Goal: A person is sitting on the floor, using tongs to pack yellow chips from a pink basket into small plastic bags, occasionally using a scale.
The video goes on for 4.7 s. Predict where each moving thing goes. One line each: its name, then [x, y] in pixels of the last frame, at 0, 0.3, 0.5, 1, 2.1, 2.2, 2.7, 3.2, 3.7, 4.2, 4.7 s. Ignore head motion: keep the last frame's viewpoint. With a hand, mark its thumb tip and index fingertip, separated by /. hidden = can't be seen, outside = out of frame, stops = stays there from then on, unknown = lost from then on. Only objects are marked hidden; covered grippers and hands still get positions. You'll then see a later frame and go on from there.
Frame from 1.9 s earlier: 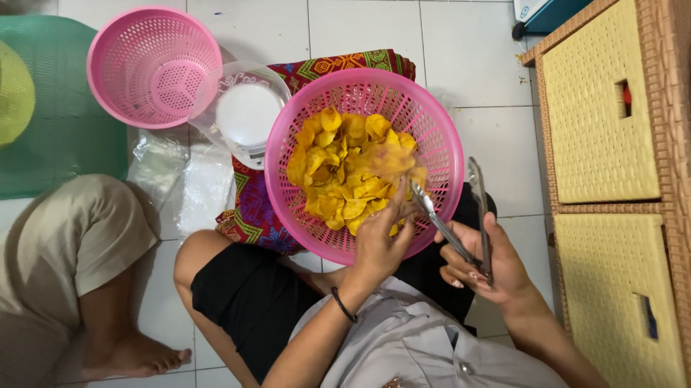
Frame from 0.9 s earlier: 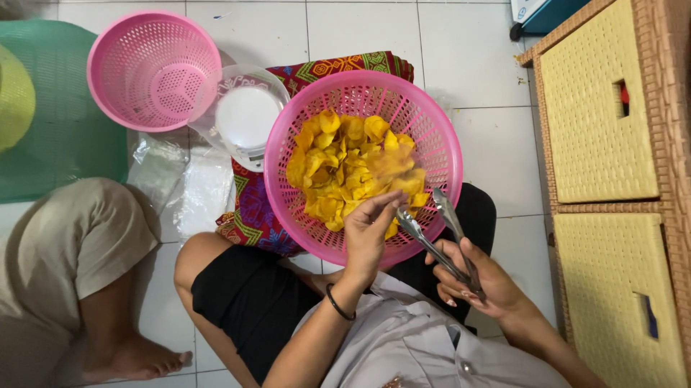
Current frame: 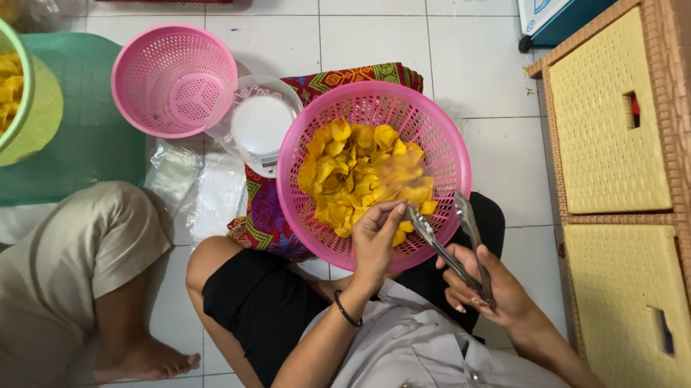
metal tongs: [459, 253] [458, 253] [459, 252] [469, 238] [431, 228] [432, 231] [425, 237] [423, 234] [424, 218] [416, 225] [413, 215]
small clear plastic bag: [402, 178] [405, 176] [405, 175] [406, 178] [388, 180] [378, 180] [372, 182] [372, 183] [386, 180] [380, 195] [383, 188]
left hand: [400, 212]/[406, 202] [405, 219]/[414, 203] [405, 219]/[413, 200] [417, 221]/[420, 211] [408, 188]/[408, 167] [396, 182]/[395, 164] [398, 185]/[395, 173] [396, 188]/[386, 177] [423, 204]/[426, 200] [407, 199]/[408, 195] [429, 206]/[394, 186]
right hand: [485, 244]/[440, 264] [483, 242]/[439, 264] [487, 241]/[440, 263] [500, 225]/[446, 246] [442, 250]/[433, 245] [443, 255]/[432, 251] [438, 258]/[433, 257] [438, 253]/[430, 242] [432, 240]/[436, 224] [421, 245]/[424, 228] [422, 241]/[425, 220]

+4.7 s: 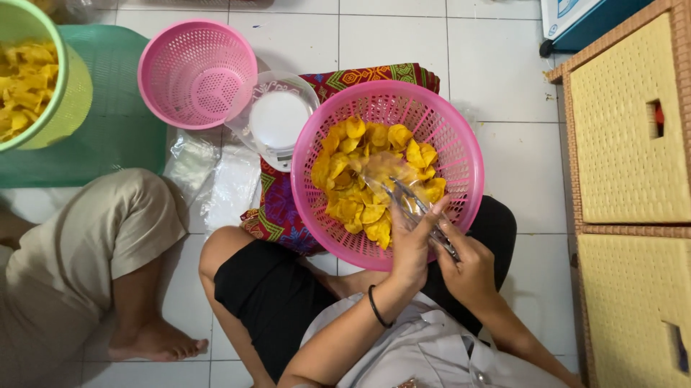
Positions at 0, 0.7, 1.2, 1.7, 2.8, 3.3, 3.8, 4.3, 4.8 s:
metal tongs: [426, 218] [425, 221] [479, 221] [459, 219] [471, 198] [504, 196] [472, 192] [513, 213] [476, 220]
small clear plastic bag: [397, 189] [395, 192] [363, 195] [350, 194] [354, 194] [349, 192] [345, 193] [350, 192] [358, 192]
left hand: [443, 209]/[409, 187] [429, 201]/[421, 198] [359, 179]/[355, 182] [344, 177]/[342, 178] [348, 179]/[345, 182] [348, 181]/[347, 178] [344, 180]/[343, 177] [350, 181]/[349, 176] [368, 181]/[363, 180]
right hand: [434, 244]/[438, 223] [429, 240]/[435, 222] [495, 232]/[500, 226] [459, 231]/[471, 211] [472, 208]/[483, 196] [518, 205]/[532, 198] [471, 203]/[481, 184] [539, 212]/[542, 207] [500, 223]/[506, 220]

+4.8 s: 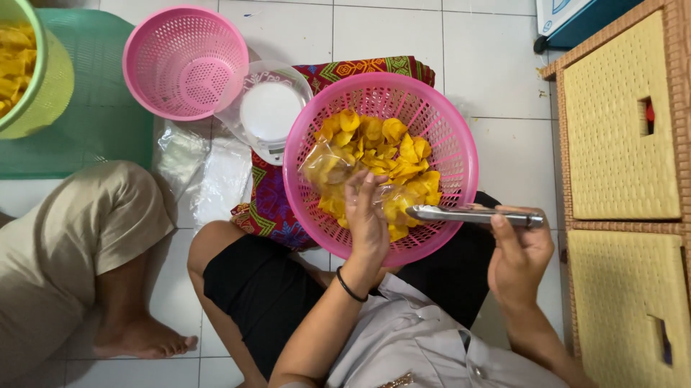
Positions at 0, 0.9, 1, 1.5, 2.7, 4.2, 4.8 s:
metal tongs: [475, 216] [462, 227] [465, 232] [451, 220] [505, 219] [496, 184] [585, 182]
small clear plastic bag: [356, 185] [374, 184] [371, 183] [414, 199] [445, 200] [356, 150] [393, 170]
large curled yellow chip: hidden hidden hidden hidden hidden [413, 170] [489, 152]
left hand: [367, 175]/[362, 173] [396, 187]/[398, 186] [389, 187]/[393, 173] [450, 211]/[454, 214] [346, 172]/[352, 154] [368, 192]/[334, 160] [368, 191]/[342, 162]
right hand: [499, 218]/[505, 216] [468, 244]/[487, 235] [474, 253]/[494, 244] [453, 238]/[469, 228] [523, 243]/[552, 227] [513, 191]/[531, 183] [631, 195]/[636, 194]

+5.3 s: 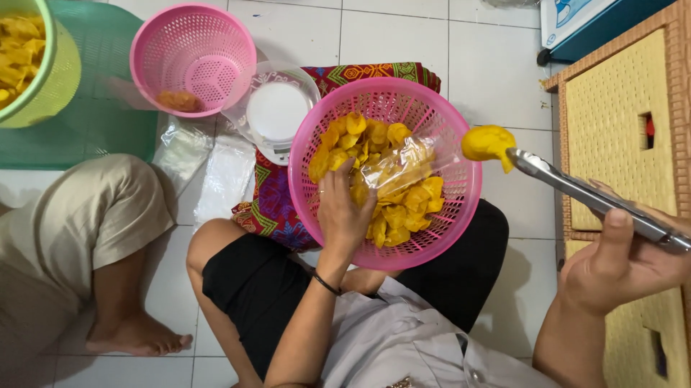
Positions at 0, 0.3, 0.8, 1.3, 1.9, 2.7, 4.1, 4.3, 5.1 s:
metal tongs: [594, 199] [582, 195] [599, 194] [551, 192] [517, 199] [543, 207] [461, 220] [490, 214] [580, 185]
small clear plastic bag: [402, 165] [390, 166] [390, 170] [408, 184] [428, 197] [430, 190] [440, 204] [439, 194] [363, 160]
large curled yellow chip: [488, 143] [477, 147] [487, 143] [437, 177] [421, 196] [435, 188] [416, 187] [415, 181] [351, 188]
left hand: [370, 192]/[350, 158] [360, 190]/[340, 158] [360, 191]/[341, 159] [379, 210]/[366, 165] [398, 211]/[385, 169] [371, 185]/[380, 172] [420, 209]/[438, 194] [423, 232]/[433, 232] [371, 195]/[344, 164]
right hand: [624, 208]/[634, 216] [605, 204]/[636, 213] [639, 208]/[649, 207] [577, 196]/[607, 198] [536, 212]/[567, 205] [566, 221]/[598, 216] [468, 239]/[488, 225] [504, 230]/[532, 212] [616, 207]/[637, 193]

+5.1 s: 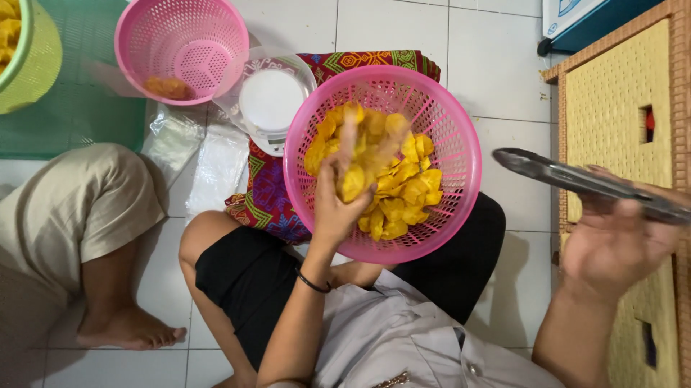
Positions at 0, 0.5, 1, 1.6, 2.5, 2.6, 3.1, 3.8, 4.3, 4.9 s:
metal tongs: [588, 183] [451, 197] [457, 183] [425, 192] [470, 180] [458, 186] [459, 198] [473, 189] [440, 205] [524, 196]
small clear plastic bag: [365, 153] [335, 149] [334, 147] [329, 145] [338, 142] [338, 143] [339, 144] [340, 143] [342, 144] [367, 154]
left hand: [372, 189]/[345, 157] [371, 184]/[339, 169] [369, 180]/[335, 144] [369, 183]/[335, 146] [370, 178]/[340, 148] [369, 177]/[339, 148] [370, 178]/[339, 147] [371, 178]/[340, 148] [371, 179]/[340, 148] [381, 185]/[350, 149]
right hand: [625, 206]/[647, 193] [449, 205]/[460, 191] [456, 192]/[470, 165] [421, 208]/[432, 173] [464, 183]/[468, 173] [446, 196]/[454, 177] [454, 206]/[464, 193] [468, 194]/[475, 185] [429, 208]/[434, 209] [520, 198]/[531, 187]

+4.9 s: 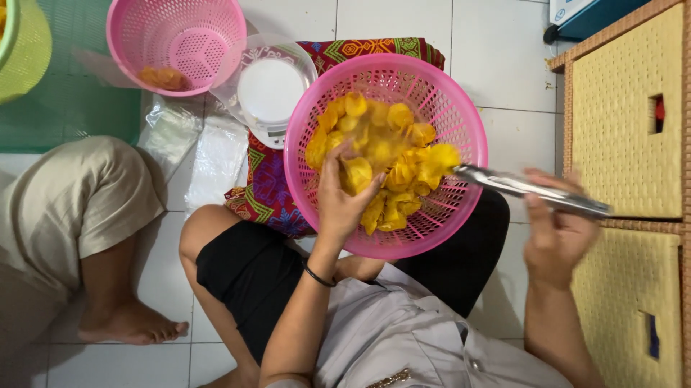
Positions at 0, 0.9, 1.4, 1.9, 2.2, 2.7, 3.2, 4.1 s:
metal tongs: [529, 191] [552, 216] [525, 219] [586, 200] [556, 177] [447, 191] stops
small clear plastic bag: [367, 145] [399, 160] [398, 160] [395, 151] [382, 145] [315, 79] [301, 54] [292, 66]
large curled yellow chip: [357, 174] [372, 182] [371, 182] [369, 178] [364, 180] [300, 107] [277, 72] [279, 78]
round yellow chip: [441, 160] [467, 129] [442, 140] [421, 144] [387, 153] [324, 84] [305, 55] [304, 56]
left hand: [382, 179]/[350, 141] [391, 187]/[362, 144] [391, 187]/[363, 145] [389, 186]/[353, 145] [387, 183]/[356, 151] [329, 107]/[283, 76] [303, 76]/[257, 46] [280, 142]/[247, 122]
right hand: [525, 193]/[538, 181] [542, 217]/[561, 212] [515, 222]/[529, 215] [590, 216]/[626, 199] [553, 191]/[583, 169] [434, 199]/[447, 185] stops

